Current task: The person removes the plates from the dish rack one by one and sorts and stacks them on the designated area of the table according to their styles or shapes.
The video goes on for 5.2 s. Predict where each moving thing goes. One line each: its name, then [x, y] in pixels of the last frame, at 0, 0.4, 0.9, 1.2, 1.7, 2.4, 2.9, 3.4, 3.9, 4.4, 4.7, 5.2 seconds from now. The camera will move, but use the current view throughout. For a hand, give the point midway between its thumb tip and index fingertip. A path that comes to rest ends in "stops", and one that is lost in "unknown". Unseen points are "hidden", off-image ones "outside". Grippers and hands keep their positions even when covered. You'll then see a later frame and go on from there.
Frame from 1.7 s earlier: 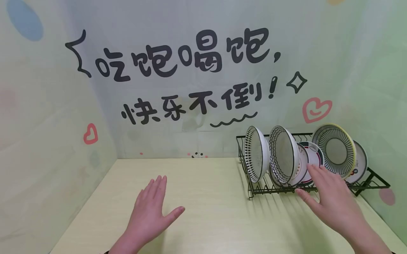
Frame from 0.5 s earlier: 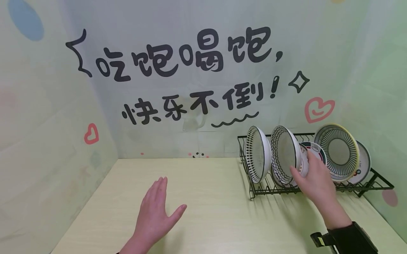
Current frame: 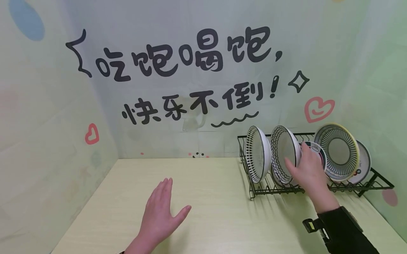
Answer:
white plate with black wavy lines: [285, 155] [285, 155] [285, 155] [284, 155] [284, 155] [284, 155] [287, 156] [295, 152] [305, 145] [312, 137] [311, 135] [300, 139]
left hand: [178, 190] [184, 189] [191, 187] [193, 189] [198, 190] [204, 192] [209, 190] [214, 187] [211, 185] [208, 176] [206, 172] [204, 170]
right hand: [287, 152] [286, 148] [286, 149] [287, 149] [291, 151] [292, 152] [297, 151] [309, 148] [324, 142] [337, 136] [339, 134] [329, 140]

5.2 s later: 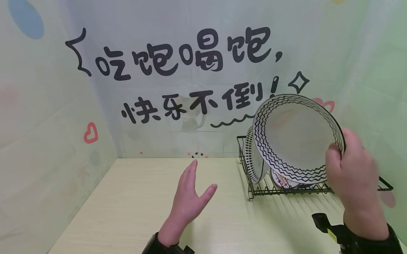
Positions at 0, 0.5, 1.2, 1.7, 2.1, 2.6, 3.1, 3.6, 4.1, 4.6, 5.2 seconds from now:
white plate with black wavy lines: [299, 139] [273, 154] [250, 166] [241, 174] [239, 175] [238, 177] [235, 177] [232, 179] [229, 182] [222, 184] [210, 186]
left hand: [203, 170] [203, 169] [204, 168] [207, 169] [204, 171] [202, 174] [199, 174] [196, 174] [193, 178] [188, 181] [179, 185]
right hand: [328, 140] [302, 151] [275, 160] [264, 164] [264, 165] [263, 165] [259, 163] [258, 161] [256, 167] [262, 171] [270, 175]

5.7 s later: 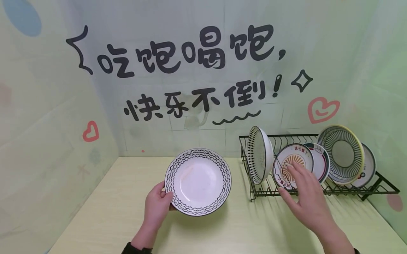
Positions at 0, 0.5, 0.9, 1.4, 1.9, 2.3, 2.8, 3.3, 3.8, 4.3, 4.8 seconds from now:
white plate with black wavy lines: [198, 182] [180, 177] [171, 173] [159, 167] [148, 169] [139, 171] [133, 174] [128, 176] [126, 178] stops
left hand: [170, 184] [154, 184] [148, 183] [137, 180] [128, 183] [122, 187] [117, 189] [113, 190] [111, 192] stops
right hand: [277, 175] [288, 175] [295, 168] [302, 162] [312, 159] [320, 159] [325, 157] [328, 155] [331, 153] [333, 149] [335, 146]

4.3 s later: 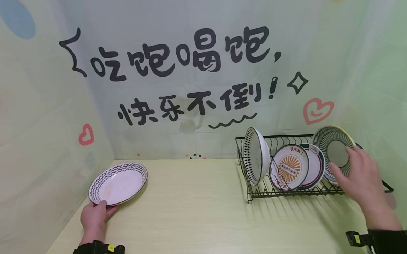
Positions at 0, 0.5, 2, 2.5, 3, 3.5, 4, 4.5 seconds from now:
left hand: [102, 199] [102, 199] [113, 186] [121, 186] [134, 183] [148, 184] [160, 185] [172, 184]
right hand: [332, 153] [334, 150] [343, 149] [344, 152] [342, 156] [343, 155] [344, 157] [349, 161]

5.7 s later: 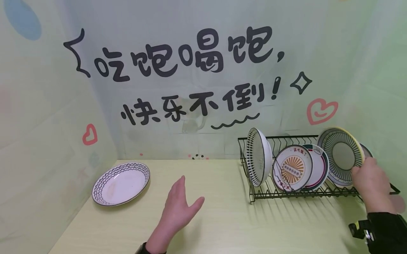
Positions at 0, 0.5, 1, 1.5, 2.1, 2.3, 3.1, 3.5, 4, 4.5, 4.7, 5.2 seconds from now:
yellow-rimmed plate with radial stripes: [342, 156] [345, 156] [355, 148] [362, 139] [358, 132] [351, 130] [319, 134] [305, 140] [281, 149] [266, 157] [262, 159] [249, 166]
right hand: [355, 167] [360, 166] [373, 162] [383, 151] [386, 141] [372, 144] [338, 149] [324, 155] [301, 162] [286, 166] [282, 168] [272, 171]

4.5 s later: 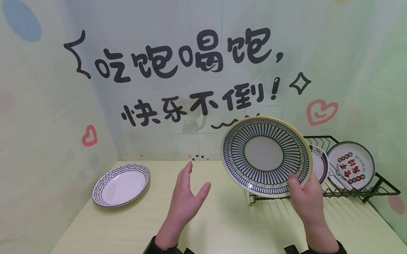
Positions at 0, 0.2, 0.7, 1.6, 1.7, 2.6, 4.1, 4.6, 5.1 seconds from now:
yellow-rimmed plate with radial stripes: [266, 155] [262, 157] [249, 165] [237, 173] [237, 173] [236, 177] [217, 182] [205, 184] [195, 184]
left hand: [198, 170] [198, 170] [202, 172] [203, 175] [203, 175] [202, 178] [186, 182] [177, 185] [169, 186]
right hand: [286, 165] [282, 166] [272, 169] [260, 173] [260, 173] [257, 174] [262, 180] [268, 184] [272, 185]

